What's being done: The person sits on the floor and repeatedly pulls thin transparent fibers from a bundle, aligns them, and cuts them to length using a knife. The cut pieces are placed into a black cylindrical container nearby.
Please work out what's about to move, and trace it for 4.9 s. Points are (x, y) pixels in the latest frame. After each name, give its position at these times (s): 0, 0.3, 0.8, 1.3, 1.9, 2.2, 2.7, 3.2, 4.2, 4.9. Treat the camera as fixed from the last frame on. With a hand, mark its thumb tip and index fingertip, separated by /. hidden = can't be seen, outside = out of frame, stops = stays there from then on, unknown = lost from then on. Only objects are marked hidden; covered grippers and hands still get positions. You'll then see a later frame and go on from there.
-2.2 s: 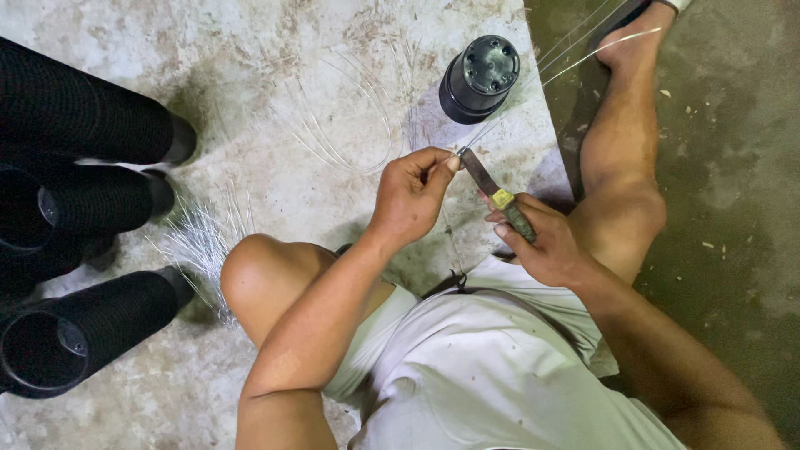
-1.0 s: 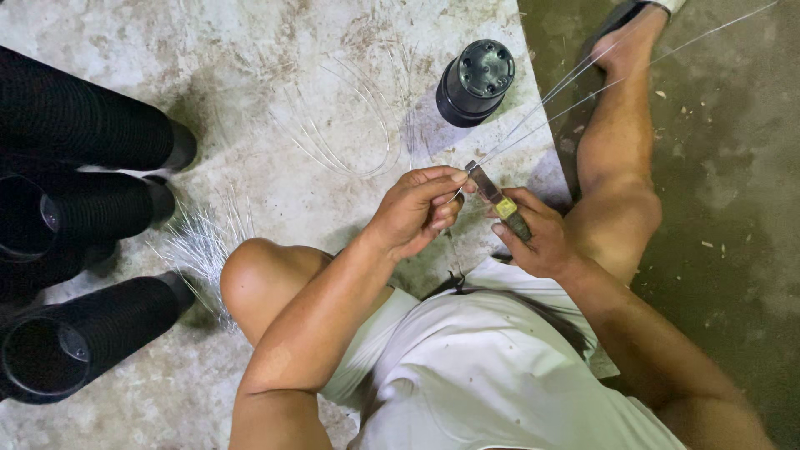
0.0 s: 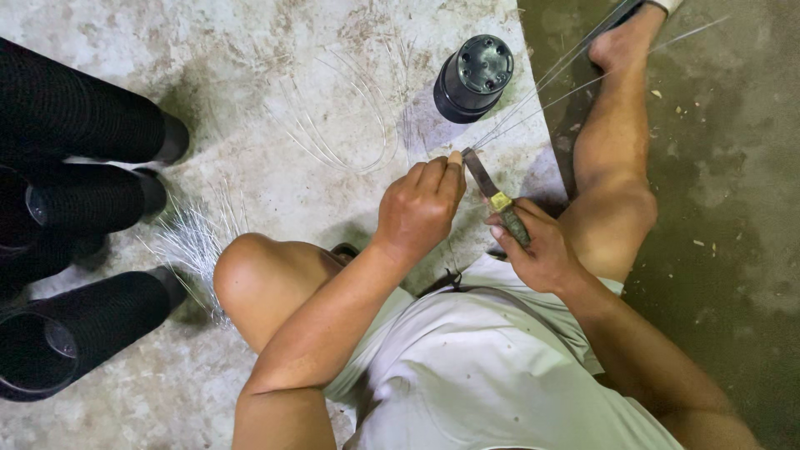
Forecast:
pliers with yellow and pink handles: (498, 200) (497, 200) (496, 202) (497, 200) (501, 165) (499, 105) (490, 59) (488, 68) stops
twisted multi-strand wire hanger: (505, 124) (504, 122) (504, 124) (502, 120) (507, 114) (484, 105) (483, 96) (505, 120) (464, 115) (392, 59)
left hand: (459, 175)/(455, 153) (454, 172)/(453, 158) (457, 171)/(454, 168) (459, 165)/(455, 163) (459, 166)/(463, 157) (447, 159)/(454, 153) (451, 151)/(451, 145) (467, 166)/(473, 170) (453, 162)/(450, 150) (404, 101)/(399, 74)
right hand: (498, 230)/(491, 221) (496, 236)/(482, 222) (494, 233)/(488, 226) (497, 230)/(494, 226) (499, 200)/(503, 197) (497, 132)/(510, 123) (482, 105)/(497, 81) (480, 155)/(476, 158) (459, 188)/(459, 186) (450, 203)/(442, 186)

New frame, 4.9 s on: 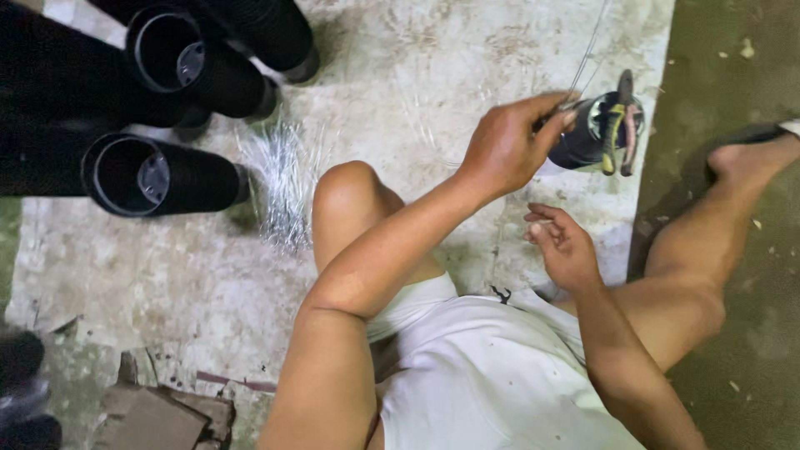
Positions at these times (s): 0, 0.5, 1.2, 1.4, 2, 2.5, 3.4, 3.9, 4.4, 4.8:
twisted multi-strand wire hanger: (579, 75) (300, 68) hidden hidden hidden hidden hidden hidden hidden hidden
long curved silver wire: hidden hidden hidden hidden (479, 174) (474, 181) (519, 86) (630, 236) (701, 158) (590, 160)
left hand: (570, 115)/(575, 91) (303, 112)/(303, 100) (287, 154)/(350, 165) (366, 64)/(388, 63) (475, 199)/(473, 201) (467, 202)/(467, 198) (523, 78)/(522, 79) (578, 262)/(613, 249) (547, 175)/(499, 117) (515, 119)/(527, 101)
right hand: (534, 230)/(533, 212) (505, 263)/(503, 261) (507, 262)/(509, 263) (506, 269)/(508, 270) (502, 273)/(504, 270) (500, 270)/(502, 266) (510, 252)/(512, 247) (642, 230)/(639, 211) (662, 241)/(663, 224) (634, 242)/(635, 223)

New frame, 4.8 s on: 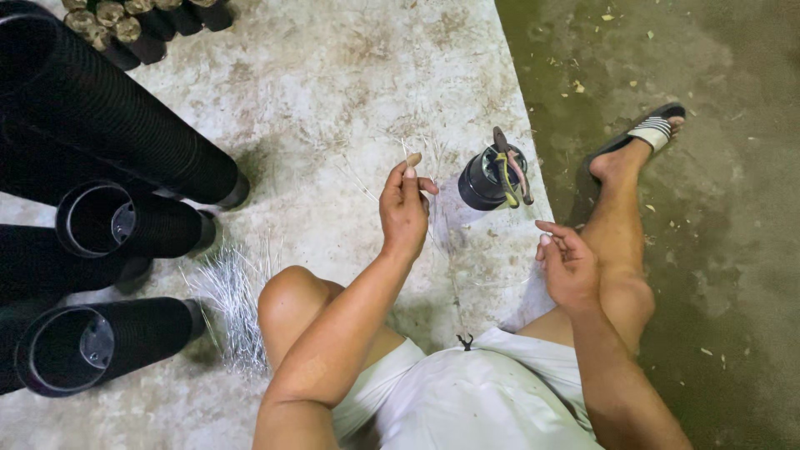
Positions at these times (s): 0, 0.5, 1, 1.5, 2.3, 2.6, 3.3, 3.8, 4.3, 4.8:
long curved silver wire: (481, 188) (464, 186) (459, 190) (440, 245) (439, 243) (435, 245) (480, 205) (443, 220) (424, 221) (429, 230)
left hand: (412, 173)/(418, 158) (414, 175)/(422, 161) (417, 169)/(428, 159) (434, 173)/(445, 164) (434, 176)/(444, 163) (436, 177)/(446, 165) (480, 211)/(483, 203) (437, 177)/(451, 174) (403, 169)/(417, 166) (403, 172)/(417, 172)
right hand: (544, 241)/(539, 226) (518, 252)/(511, 238) (515, 253)/(508, 238) (472, 286)/(459, 279) (467, 290)/(455, 282) (464, 290)/(452, 282) (483, 197)/(483, 196) (467, 209)/(469, 184) (435, 242)/(437, 227) (445, 250)/(444, 250)

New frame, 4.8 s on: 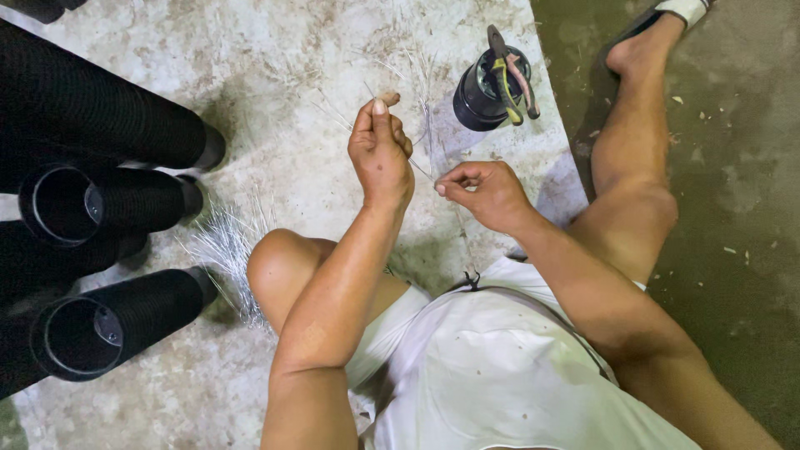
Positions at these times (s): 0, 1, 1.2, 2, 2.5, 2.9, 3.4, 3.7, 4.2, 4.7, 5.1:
long curved silver wire: (419, 169) (456, 172) (457, 172) (492, 188) (502, 193) (505, 190) (506, 193) (513, 195) (527, 211) (488, 177) (525, 203)
left hand: (378, 104)/(397, 100) (342, 102)/(361, 101) (343, 103)/(362, 102) (498, 184)/(496, 163) (507, 190)/(508, 189) (504, 184)/(504, 184) (506, 190)/(506, 191) (508, 198)/(507, 195) (527, 208)/(515, 223) (520, 227)/(526, 219) (525, 219)/(513, 231)
right hand: (440, 189)/(439, 188) (550, 210)/(558, 199) (549, 211)/(556, 202) (517, 186)/(517, 187) (512, 197)/(510, 196) (519, 196)/(511, 192) (514, 197)/(512, 199) (516, 202)/(515, 200) (542, 229)/(541, 211) (545, 223)/(540, 227) (544, 226)/(546, 217)

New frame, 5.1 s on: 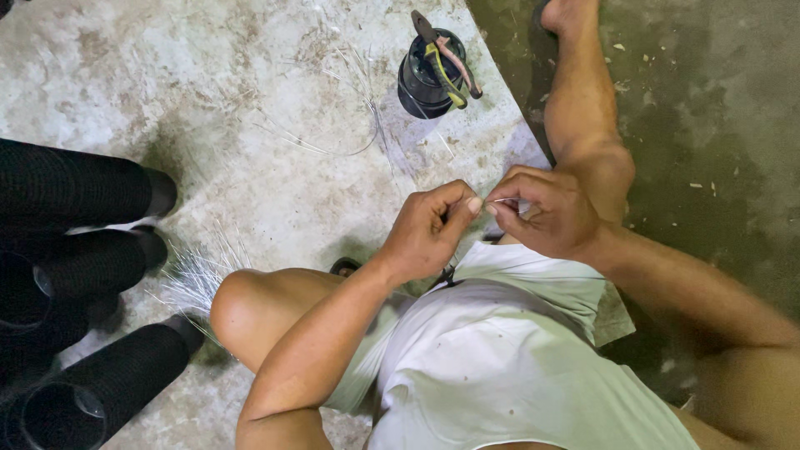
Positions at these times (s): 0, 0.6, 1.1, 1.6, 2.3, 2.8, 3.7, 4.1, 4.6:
long curved silver wire: (472, 194) (468, 206) (399, 208) (474, 190) (483, 170) (493, 183) (623, 161) (514, 125) (449, 145)
left hand: (476, 210)/(467, 223) (464, 217)/(467, 209) (467, 224)/(473, 211) (477, 200)/(478, 218) (468, 199)/(454, 163) (478, 197)/(486, 186) (481, 213)/(491, 198) (462, 173)/(456, 132) (437, 149)/(438, 140)
right hand: (496, 213)/(495, 204) (503, 212)/(490, 208) (492, 214)/(489, 215) (492, 207)/(490, 204) (500, 161)/(496, 172) (514, 160)/(521, 176) unknown

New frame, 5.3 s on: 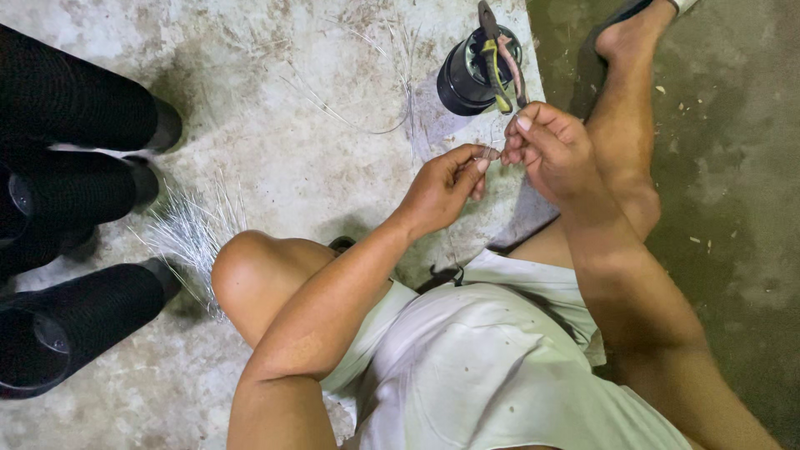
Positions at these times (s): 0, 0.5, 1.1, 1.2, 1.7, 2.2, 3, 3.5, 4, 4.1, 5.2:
long curved silver wire: (496, 154) (420, 89) (353, 46) (353, 44) (367, 47) (364, 54) (373, 68) (348, 64) (363, 72) (361, 72) (386, 77)
bunch of straight thin wires: hidden hidden (405, 128) (405, 128) (411, 131) (428, 134) (462, 169) (427, 207) (411, 208) stops
left hand: (485, 166)/(496, 159) (421, 98)/(434, 97) (357, 63)/(373, 48) (358, 62)/(374, 51) (371, 64)/(385, 53) (368, 70)/(382, 57) (374, 79)/(388, 66) (351, 75)/(367, 63) (361, 77)/(379, 62) (360, 75)/(377, 60) (380, 80)/(405, 67)
right hand: (524, 120)/(518, 129) (472, 77)/(461, 82) (415, 158)/(422, 161) (416, 156)/(421, 159) (413, 157)/(421, 161) (440, 170)/(441, 174) (480, 200)/(478, 199) (482, 238)/(479, 236) stops

